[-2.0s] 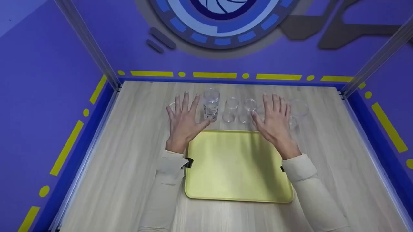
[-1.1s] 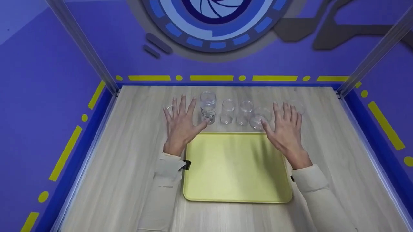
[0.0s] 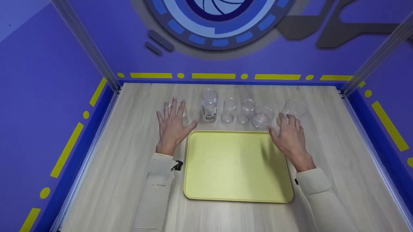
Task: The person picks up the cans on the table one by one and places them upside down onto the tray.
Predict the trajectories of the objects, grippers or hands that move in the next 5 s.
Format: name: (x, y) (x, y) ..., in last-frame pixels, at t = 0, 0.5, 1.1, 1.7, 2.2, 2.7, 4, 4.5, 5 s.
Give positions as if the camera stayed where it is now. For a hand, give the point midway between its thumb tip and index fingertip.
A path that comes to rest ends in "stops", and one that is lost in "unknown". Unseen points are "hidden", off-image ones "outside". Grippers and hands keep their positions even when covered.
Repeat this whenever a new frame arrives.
right hand: (277, 123) (279, 130) (281, 137) (284, 146) (286, 149) (286, 153) stops

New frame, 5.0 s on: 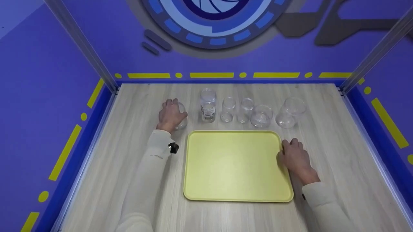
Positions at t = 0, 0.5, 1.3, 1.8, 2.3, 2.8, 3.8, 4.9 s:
clear plastic can: (177, 115) (178, 115) (182, 115) (184, 115) (188, 116) (189, 116) (193, 120) (203, 121)
left hand: (183, 109) (183, 109) (184, 107) (184, 107) (185, 109) (186, 111) (188, 114) (194, 117)

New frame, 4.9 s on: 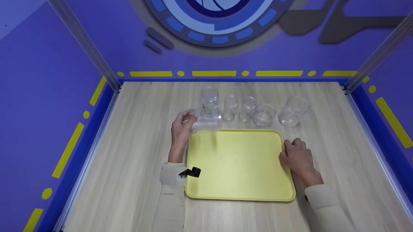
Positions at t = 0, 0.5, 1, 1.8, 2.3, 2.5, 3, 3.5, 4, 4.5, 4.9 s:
clear plastic can: (205, 120) (208, 120) (212, 121) (216, 121) (218, 121) (219, 121) (222, 121) (223, 121) (225, 122) stops
left hand: (196, 116) (198, 116) (202, 116) (205, 116) (207, 115) (207, 115) (209, 114) (210, 114) (211, 115) stops
right hand: (286, 151) (286, 151) (287, 151) (287, 150) (286, 150) (286, 150) (287, 151) (288, 147) (287, 144) (287, 139) (282, 136)

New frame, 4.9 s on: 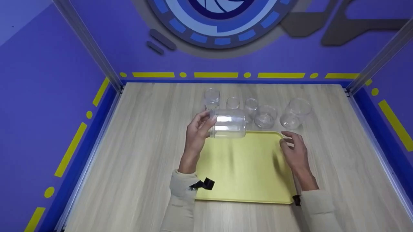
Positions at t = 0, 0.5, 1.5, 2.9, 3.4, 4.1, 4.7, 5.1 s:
left hand: (214, 117) (215, 117) (217, 118) (219, 118) stops
right hand: (284, 138) (280, 133) (270, 127) (253, 126) stops

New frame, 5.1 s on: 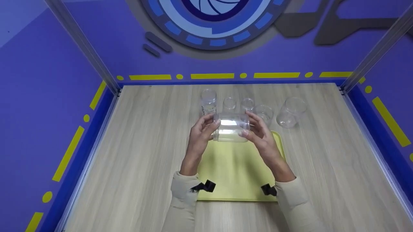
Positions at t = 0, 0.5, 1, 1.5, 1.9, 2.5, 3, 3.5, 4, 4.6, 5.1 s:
clear plastic can: (232, 127) (235, 127) (240, 124) (245, 123) (247, 122) (248, 122) (251, 121) (253, 121) (256, 120) (258, 119) (260, 118)
left hand: (219, 120) (214, 119) (210, 121) (204, 124) (201, 127) (198, 133) (197, 138) (196, 143) (194, 146) (192, 148) (191, 148)
right hand: (247, 125) (250, 125) (256, 122) (261, 121) (263, 120) (265, 120) (268, 119) (270, 118) (272, 117) stops

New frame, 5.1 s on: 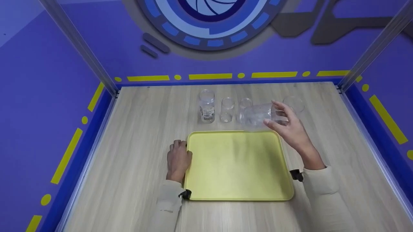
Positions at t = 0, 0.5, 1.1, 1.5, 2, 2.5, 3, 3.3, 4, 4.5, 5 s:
clear plastic can: (258, 117) (262, 119) (262, 123) (262, 125) (262, 128) (261, 131) (261, 134) stops
right hand: (271, 114) (269, 114) (267, 117) (266, 119) (265, 121) (263, 124) (262, 127) (262, 128) (261, 130) stops

